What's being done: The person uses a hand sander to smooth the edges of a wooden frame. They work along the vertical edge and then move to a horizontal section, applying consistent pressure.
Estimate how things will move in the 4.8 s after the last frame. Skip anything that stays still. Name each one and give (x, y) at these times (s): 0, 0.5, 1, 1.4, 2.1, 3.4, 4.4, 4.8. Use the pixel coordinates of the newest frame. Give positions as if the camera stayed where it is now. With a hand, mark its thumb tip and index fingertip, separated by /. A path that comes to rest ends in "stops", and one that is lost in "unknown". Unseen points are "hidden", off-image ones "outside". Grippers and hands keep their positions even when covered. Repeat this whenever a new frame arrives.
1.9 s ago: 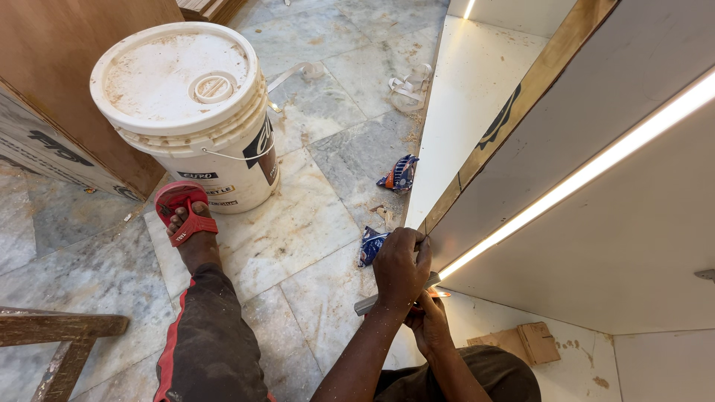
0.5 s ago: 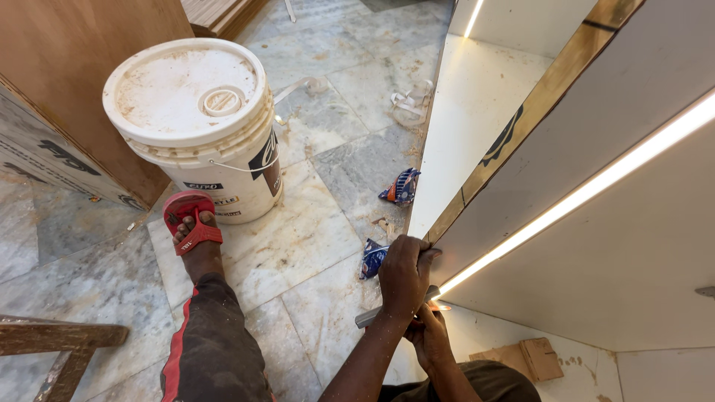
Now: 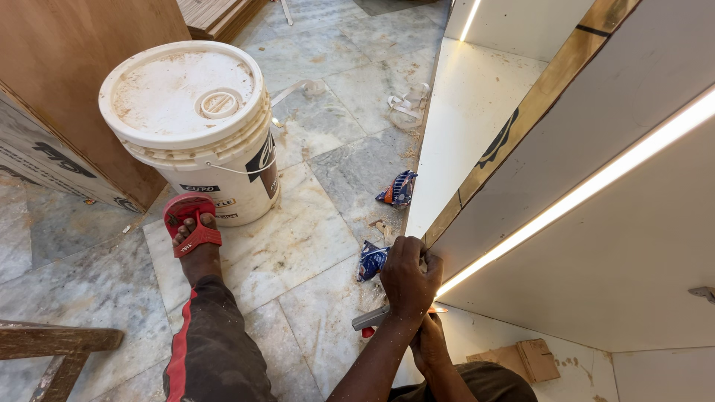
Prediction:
black and red hand plane: (382, 318) (407, 308) (408, 307) (407, 310) (378, 316) (407, 315) (431, 288) (462, 269)
left hand: (429, 252)/(421, 255) (412, 258)/(406, 263) (434, 251)/(421, 247) (425, 257)/(419, 257) (440, 240)/(432, 240) (432, 248)/(423, 253) (419, 302)/(427, 299) (433, 264)/(441, 294)
right hand: (417, 305)/(409, 302) (420, 300)/(408, 299) (418, 298)/(404, 300) (418, 300)/(404, 300) (420, 302)/(410, 304) (419, 300)/(408, 302) (422, 282)/(455, 287) (444, 265)/(515, 267)

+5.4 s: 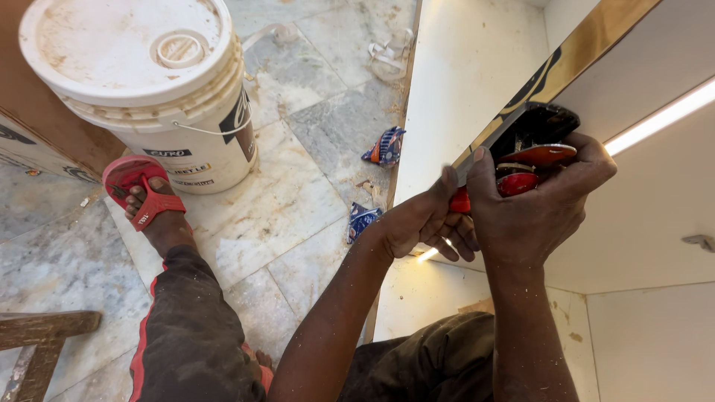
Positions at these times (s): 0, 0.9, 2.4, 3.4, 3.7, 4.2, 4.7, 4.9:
black and red hand plane: (508, 154) (413, 239) (470, 194) (430, 208) (445, 208) (476, 182) (495, 159) (569, 91)
left hand: (440, 169)/(481, 216) (379, 226)/(406, 236) (425, 199)/(455, 216) (404, 224)/(414, 226) (402, 228)/(431, 226) (420, 198)/(453, 221) (441, 188)/(476, 212) (472, 152)/(509, 185)
right hand: (481, 156)/(567, 144) (384, 235)/(436, 230) (460, 192)/(503, 184) (398, 225)/(402, 219) (407, 221)/(426, 218) (448, 191)/(457, 200) (459, 180)/(476, 179) (536, 126)/(549, 110)

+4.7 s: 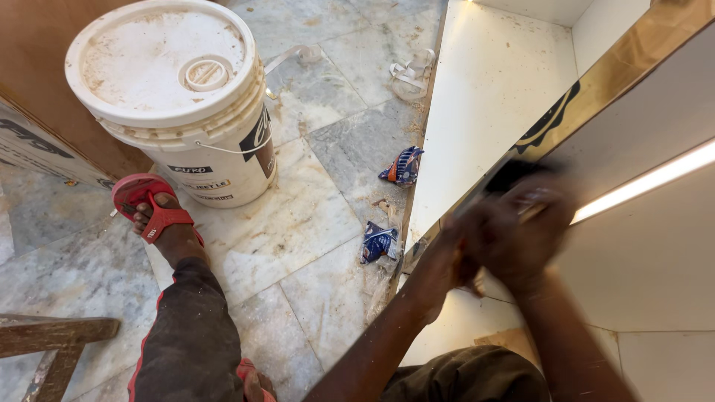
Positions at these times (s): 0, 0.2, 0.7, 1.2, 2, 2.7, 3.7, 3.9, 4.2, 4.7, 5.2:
black and red hand plane: (505, 190) (579, 127) (458, 231) (513, 198) (399, 259) (419, 258) (421, 263) (422, 261) (470, 227) (439, 251) (426, 259)
left hand: (448, 218)/(485, 243) (477, 185)/(519, 218) (419, 236)/(457, 255) (444, 214)/(477, 233) (429, 264)/(387, 252) (445, 266)/(411, 223) (433, 279)/(415, 228) (432, 277)/(419, 225) (474, 252)/(455, 172) (447, 270)/(430, 211) (435, 274)/(422, 221)
right hand: (467, 210)/(484, 211) (544, 162)/(557, 148) (428, 246)/(437, 251) (469, 209)/(478, 207) (426, 279)/(412, 270) (426, 279)/(409, 268) (393, 289)/(401, 277) (395, 289)/(402, 279) (420, 265)/(434, 251) (405, 283)/(416, 272) (401, 288)/(408, 282)

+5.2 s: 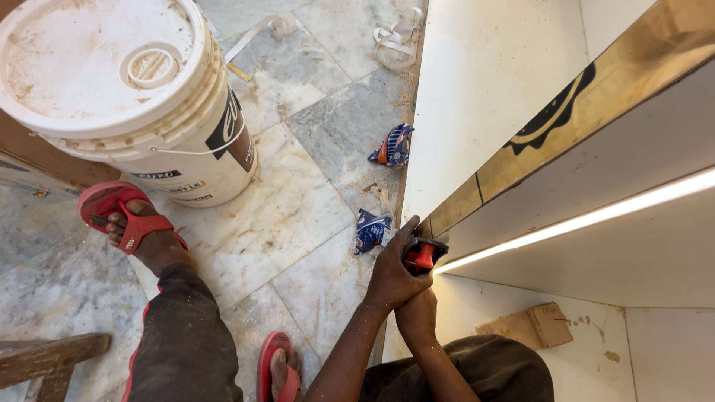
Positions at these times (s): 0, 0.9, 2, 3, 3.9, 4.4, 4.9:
black and red hand plane: (421, 257) (478, 215) (522, 184) (615, 139) (480, 217) (445, 238) (418, 256)
left hand: (430, 277)/(413, 218) (496, 251)/(453, 144) (556, 234)/(489, 111) (616, 221)/(547, 62) (497, 254)/(461, 153) (462, 274)/(436, 183) (428, 284)/(410, 219)
right hand: (396, 287)/(404, 279) (428, 267)/(445, 252) (455, 256)/(486, 247) (498, 242)/(532, 241) (429, 264)/(450, 255) (407, 279)/(424, 275) (396, 289)/(407, 285)

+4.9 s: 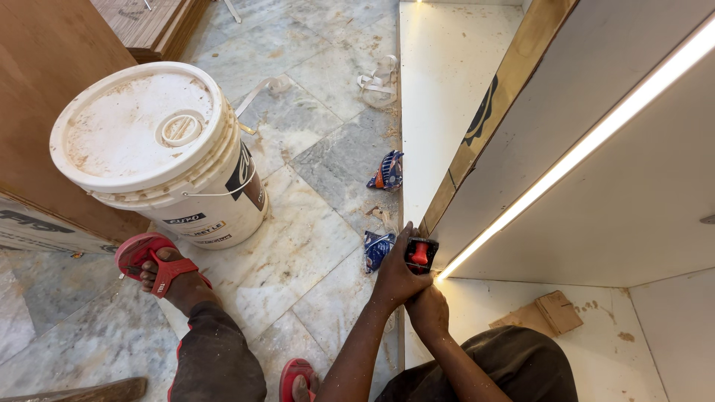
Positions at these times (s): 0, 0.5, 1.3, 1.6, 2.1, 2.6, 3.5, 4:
black and red hand plane: (419, 256) (444, 226) (445, 237) (431, 243) (427, 245) (427, 246) (419, 306) (433, 305)
left hand: (430, 276)/(406, 222) (454, 247)/(426, 181) (446, 258)/(420, 197) (445, 260)/(413, 201) (444, 261)/(411, 203) (443, 266)/(411, 207) (453, 357)/(416, 291) (449, 350)/(423, 294)
right hand: (405, 291)/(415, 286) (417, 270)/(429, 261) (414, 280)/(424, 272) (414, 280)/(427, 268) (415, 283)/(427, 273) (410, 281)/(428, 257) (453, 310)/(418, 298) (448, 294)/(430, 302)

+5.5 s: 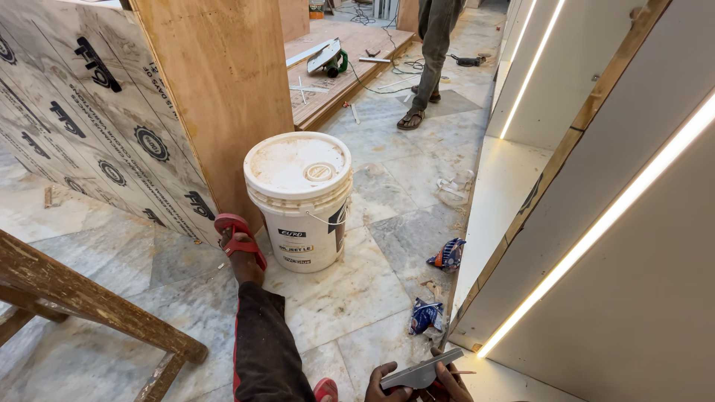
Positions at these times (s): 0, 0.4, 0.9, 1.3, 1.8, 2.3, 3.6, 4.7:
black and red hand plane: (422, 377) (412, 373) (424, 369) (438, 373) (429, 379) (444, 380) (459, 316) (495, 266)
left hand: (410, 382)/(397, 359) (397, 380)/(382, 365) (395, 373)/(374, 355) (409, 376)/(396, 359) (402, 383)/(392, 363) (425, 377)/(419, 373) (441, 325)/(440, 309) (469, 278)/(466, 255)
right hand: (444, 361)/(436, 350) (430, 361)/(420, 359) (450, 363)/(429, 366) (467, 365)/(443, 369) (458, 370)/(437, 378) (445, 389)/(457, 376) (439, 313)/(455, 314) (483, 270)/(502, 269)

